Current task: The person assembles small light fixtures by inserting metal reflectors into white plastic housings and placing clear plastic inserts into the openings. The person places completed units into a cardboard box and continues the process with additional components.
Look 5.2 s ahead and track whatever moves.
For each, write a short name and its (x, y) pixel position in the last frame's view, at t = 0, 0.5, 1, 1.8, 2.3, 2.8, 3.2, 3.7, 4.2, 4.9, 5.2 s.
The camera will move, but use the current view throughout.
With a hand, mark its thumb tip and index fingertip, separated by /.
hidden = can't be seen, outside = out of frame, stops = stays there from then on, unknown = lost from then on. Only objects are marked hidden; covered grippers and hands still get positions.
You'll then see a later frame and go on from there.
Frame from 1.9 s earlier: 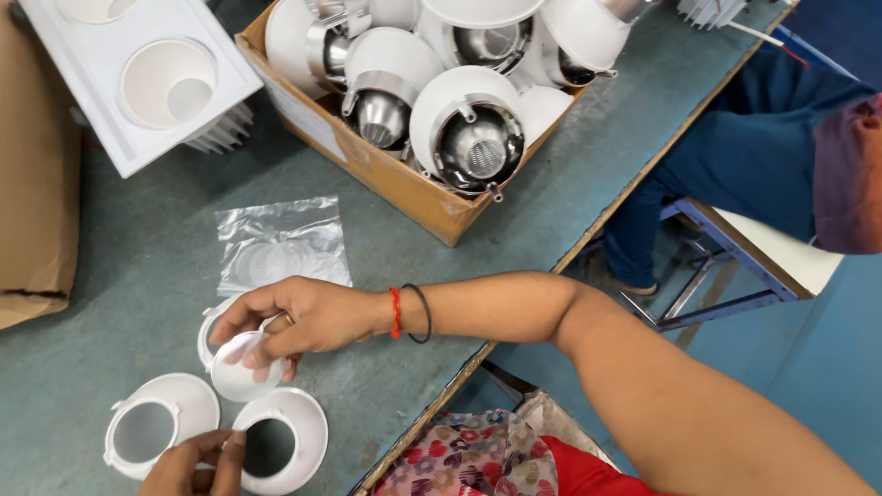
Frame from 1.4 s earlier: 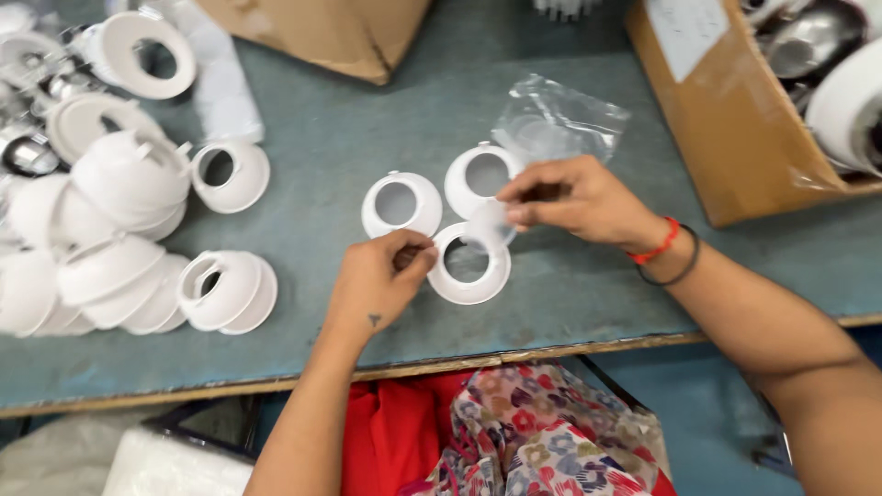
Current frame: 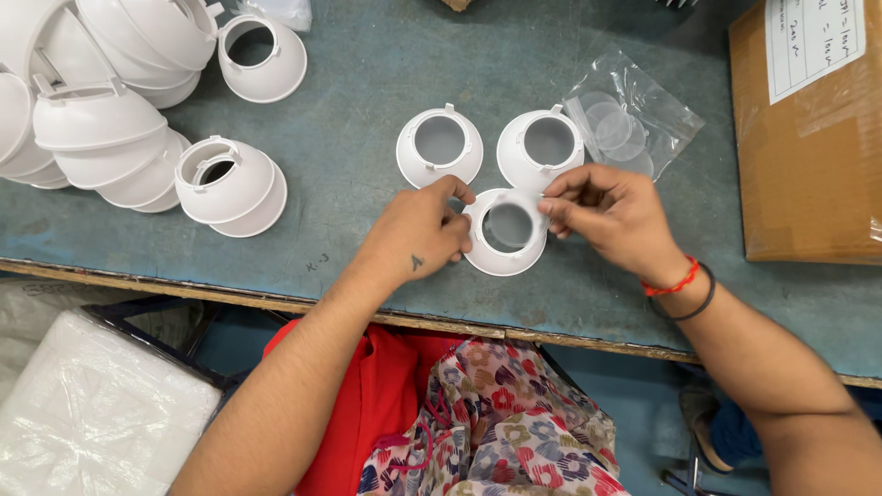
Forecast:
white plastic housing: (504, 231) (505, 233) (505, 234) (506, 234) (518, 205) (467, 252) (446, 251) (438, 244) (488, 274) stops
clear plastic disc: (514, 220) (507, 227) (508, 229) (511, 228) (525, 194) (481, 245) (450, 244) (441, 236) (491, 272) stops
left hand: (465, 221)/(468, 203) (475, 223)/(474, 205) (489, 220)/(473, 204) (506, 214)/(470, 196) (536, 331)/(515, 308) (483, 460)/(487, 448) (459, 424)/(464, 413) (455, 423)/(460, 409) (453, 425)/(455, 404) (470, 423)/(471, 403) (478, 422)/(476, 402)
right hand: (551, 206)/(549, 197) (534, 215)/(535, 208) (527, 222)/(538, 215) (536, 212)/(550, 205) (554, 158)/(571, 165) (482, 210)/(488, 186) (451, 215)/(462, 200) (450, 214)/(463, 204) (532, 275)/(541, 265) (535, 273)/(547, 272) (549, 263)/(560, 263)

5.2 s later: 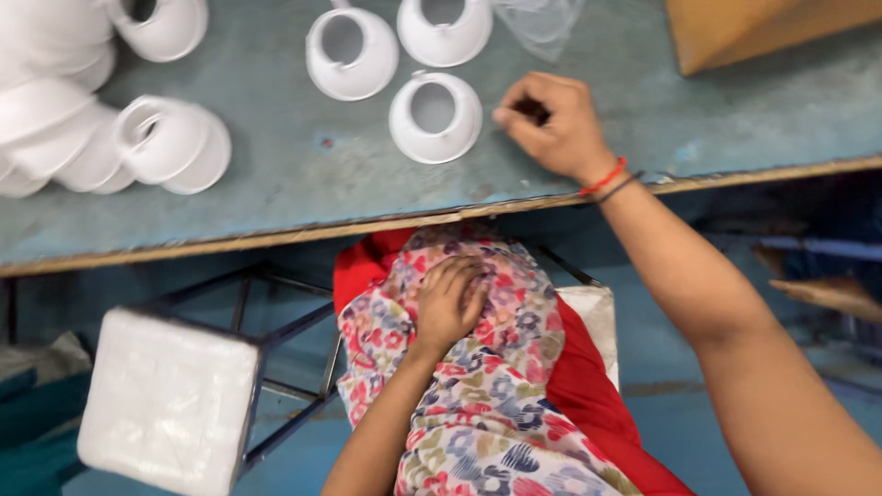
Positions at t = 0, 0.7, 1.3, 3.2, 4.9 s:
left hand: (484, 286)/(478, 269) (479, 262)/(469, 247) (490, 265)/(480, 247) (367, 235)/(345, 237) outside
right hand: (502, 113)/(513, 111) (523, 93)/(531, 90) (531, 73)/(537, 73) (433, 144)/(446, 126) (578, 40)/(587, 35)

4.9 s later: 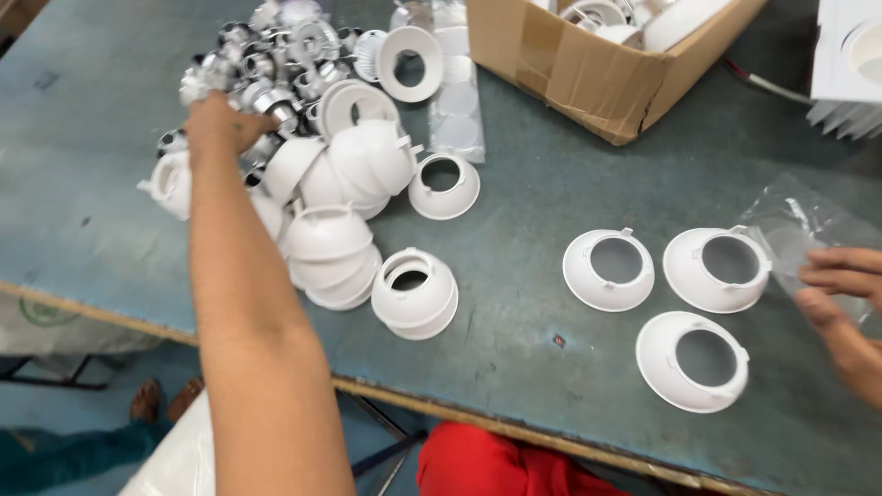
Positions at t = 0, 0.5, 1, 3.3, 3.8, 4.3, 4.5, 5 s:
white plastic housing: (692, 361) (692, 361) (692, 361) (692, 361) (692, 361) (692, 361) (711, 313) (716, 294)
clear plastic disc: (706, 358) (706, 358) (706, 358) (706, 358) (706, 358) (706, 358) (718, 298) (718, 291)
left hand: (290, 119)/(221, 86) (285, 113)/(249, 109) (481, 127)/(481, 97) unknown
right hand: (803, 295)/(811, 292) (828, 309)/(829, 307) (776, 320)/(784, 314) (762, 362)/(847, 297) (760, 351)/(833, 285) (782, 309)/(787, 292) (769, 310)/(774, 287) (763, 329)/(769, 287)

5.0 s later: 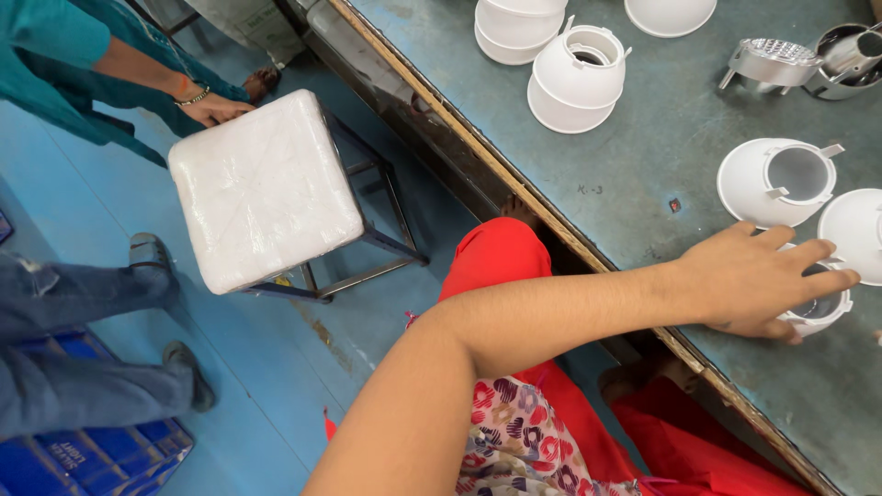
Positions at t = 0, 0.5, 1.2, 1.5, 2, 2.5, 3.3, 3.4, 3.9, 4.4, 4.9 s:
white plastic housing: (816, 292) (776, 315) (776, 305) (741, 324) (720, 344) (720, 343) (736, 356) (739, 355) (751, 349) (734, 349) (779, 331)
white plastic housing: (776, 182) (776, 182) (776, 182) (776, 182) (776, 182) (776, 182) (776, 182) (776, 182) (776, 182) (776, 182) (749, 189)
clear plastic disc: (819, 292) (783, 309) (784, 291) (749, 316) hidden hidden hidden hidden hidden hidden hidden
shiny metal reflector: hidden hidden (812, 361) (800, 385) (780, 373) (771, 368) (780, 360) (772, 353) (768, 347) (763, 339) (807, 359)
left hand: (796, 339)/(856, 275) (761, 338)/(823, 290) (762, 328)/(833, 243) (693, 350)/(790, 286) (682, 364)/(789, 314) (680, 364)/(792, 313) (707, 418)/(847, 297) (735, 427)/(839, 291) (728, 382)/(811, 300) (727, 380)/(789, 292) (719, 206)/(762, 141)
right hand: (799, 357)/(839, 332) (754, 338)/(805, 299) (758, 382)/(808, 312) (757, 413)/(817, 340) (733, 407)/(809, 332) (723, 398)/(803, 329) (725, 392)/(827, 311) (723, 384)/(815, 311) outside outside (733, 355)/(846, 315)

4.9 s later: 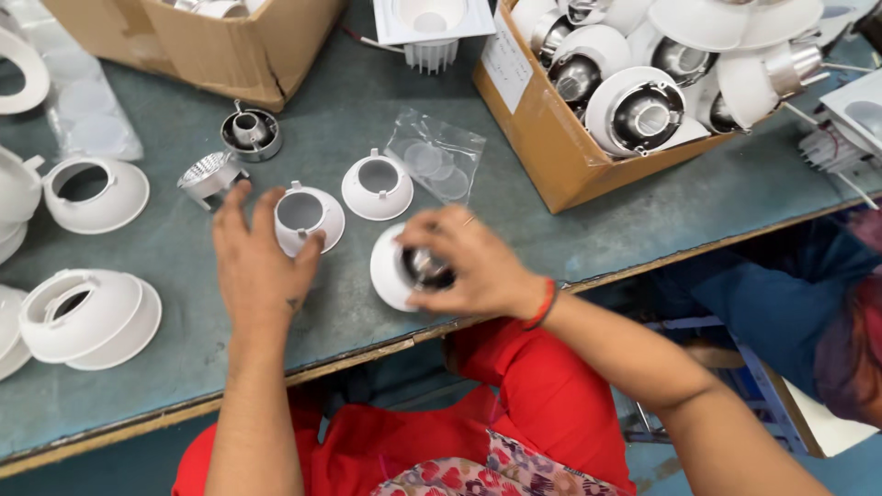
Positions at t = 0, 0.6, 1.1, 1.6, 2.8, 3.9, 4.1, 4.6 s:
white plastic housing: (404, 267) (413, 4) hidden hidden hidden hidden hidden hidden
white plastic housing: (307, 220) (341, 252) (354, 250) (345, 252) (361, 236) (390, 293) stops
white plastic housing: (376, 186) (376, 186) (376, 186) (404, 226) (415, 218) stops
shiny metal reflector: (429, 263) outside hidden hidden hidden hidden hidden hidden
shiny metal reflector: (212, 179) (212, 179) (212, 179) (227, 162) (412, 286) (386, 275) stops
left hand: (318, 237)/(281, 193) (349, 278)/(325, 255) (372, 282)/(341, 229) (252, 181)/(200, 136) (367, 260)/(355, 189) (385, 329)/(379, 227) stops
right hand: (414, 298)/(403, 233) outside (373, 147)/(366, 104) (409, 245)/(401, 200) (438, 301)/(410, 279) (421, 309)/(385, 256) (423, 309)/(382, 248) (426, 312)/(382, 268)

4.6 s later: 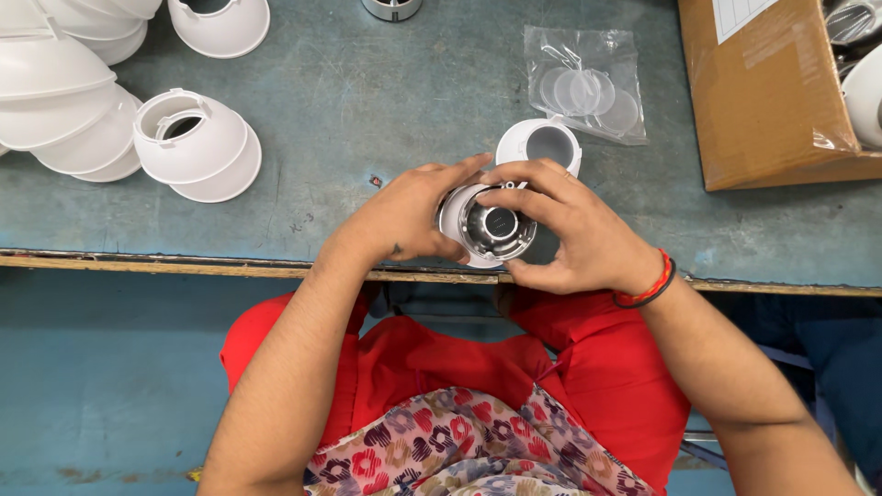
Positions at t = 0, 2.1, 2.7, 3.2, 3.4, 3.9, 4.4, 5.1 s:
white plastic housing: (539, 150) (539, 150) (467, 185) (468, 181) (469, 180) (459, 193) (478, 213) (480, 216)
shiny metal reflector: (391, 6) (391, 6) (391, 6) (391, 6) (391, 6) (449, 28) (507, 217) (497, 217)
clear plastic bag of discs: (584, 85) (584, 85) (584, 85) (577, 47) (594, 21) (607, 46) stops
left hand: (459, 262)/(489, 152) (319, 99)/(291, 60) (469, 236)/(455, 129) (475, 220)/(470, 148) (482, 214)/(471, 161) (443, 233)/(440, 128) (470, 256)/(494, 126) (462, 259)/(486, 133)
right hand: (515, 263)/(487, 201) (520, 122)/(506, 33) (511, 155)/(495, 78) (570, 112)/(570, 90) (541, 44)/outside (438, 66)/(450, 7) (511, 262)/(487, 182) (497, 261)/(469, 193)

